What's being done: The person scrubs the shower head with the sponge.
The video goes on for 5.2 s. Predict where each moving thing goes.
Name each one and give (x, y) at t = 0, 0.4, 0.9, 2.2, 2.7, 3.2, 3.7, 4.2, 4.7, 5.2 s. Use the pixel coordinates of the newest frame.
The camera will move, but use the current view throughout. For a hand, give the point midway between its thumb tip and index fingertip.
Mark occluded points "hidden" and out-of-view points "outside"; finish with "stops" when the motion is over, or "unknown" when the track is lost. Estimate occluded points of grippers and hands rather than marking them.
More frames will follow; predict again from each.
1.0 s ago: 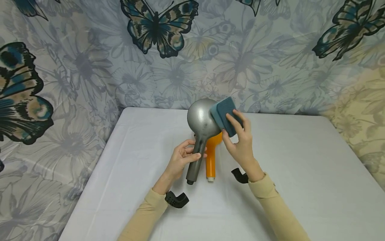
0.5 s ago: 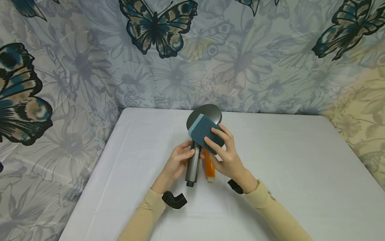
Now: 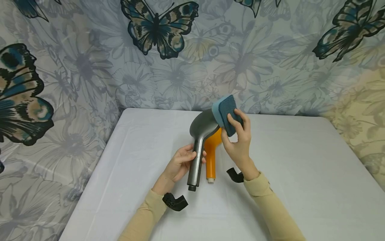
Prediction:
gray shower head: (200, 141) (196, 147) (201, 141) (197, 132) (208, 139) (205, 139) (201, 139) (202, 137) (191, 147) (196, 142)
blue sponge: (227, 115) (207, 132) (230, 112) (228, 125) (237, 110) (241, 113) (227, 121) (236, 113) (206, 138) (213, 131)
left hand: (206, 150) (204, 150) (205, 154) (201, 143) (205, 150) (201, 149) (197, 147) stops
right hand: (231, 123) (212, 142) (237, 116) (239, 127) (246, 109) (250, 113) (232, 127) (242, 116) (208, 148) (212, 140)

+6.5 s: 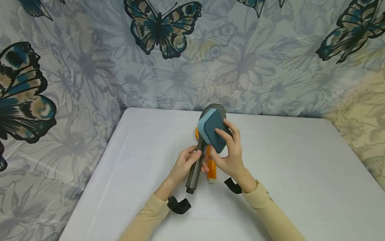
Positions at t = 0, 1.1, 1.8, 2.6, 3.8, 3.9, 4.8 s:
gray shower head: (201, 147) (208, 149) (204, 144) (208, 148) (203, 128) (203, 127) (195, 137)
blue sponge: (214, 130) (221, 122) (225, 127) (223, 118) (197, 153) (199, 147) (199, 159)
right hand: (219, 136) (224, 129) (230, 133) (224, 126) (204, 164) (205, 157) (207, 171)

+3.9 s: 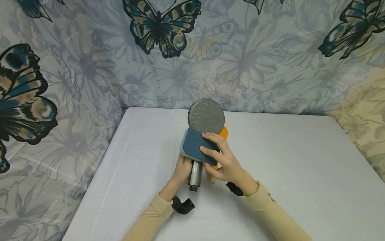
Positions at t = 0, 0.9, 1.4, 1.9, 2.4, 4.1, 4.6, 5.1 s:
gray shower head: (203, 126) (195, 137) (192, 139) (200, 128) (191, 140) (196, 150) (191, 140) (190, 139)
blue sponge: (200, 147) (200, 159) (192, 180) (207, 148) (201, 165) (202, 132) (191, 174) (197, 142)
right hand: (205, 157) (208, 170) (201, 190) (214, 160) (209, 177) (206, 145) (200, 185) (203, 154)

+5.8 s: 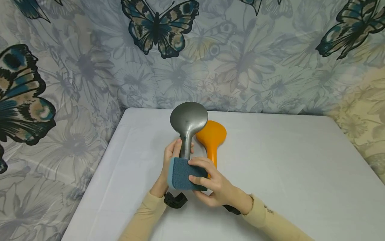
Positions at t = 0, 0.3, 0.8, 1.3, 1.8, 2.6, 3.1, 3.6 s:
gray shower head: (187, 137) (189, 124) (181, 134) (182, 133) (188, 145) (182, 141) (178, 141) (178, 142)
blue sponge: (188, 174) (193, 146) (190, 160) (190, 158) (201, 134) (194, 183) (228, 158) (236, 161)
left hand: (192, 144) (193, 141) (184, 142) (186, 144) (193, 144) (182, 147) stops
right hand: (196, 184) (199, 157) (197, 172) (197, 168) (206, 146) (202, 193) (234, 160) (238, 161)

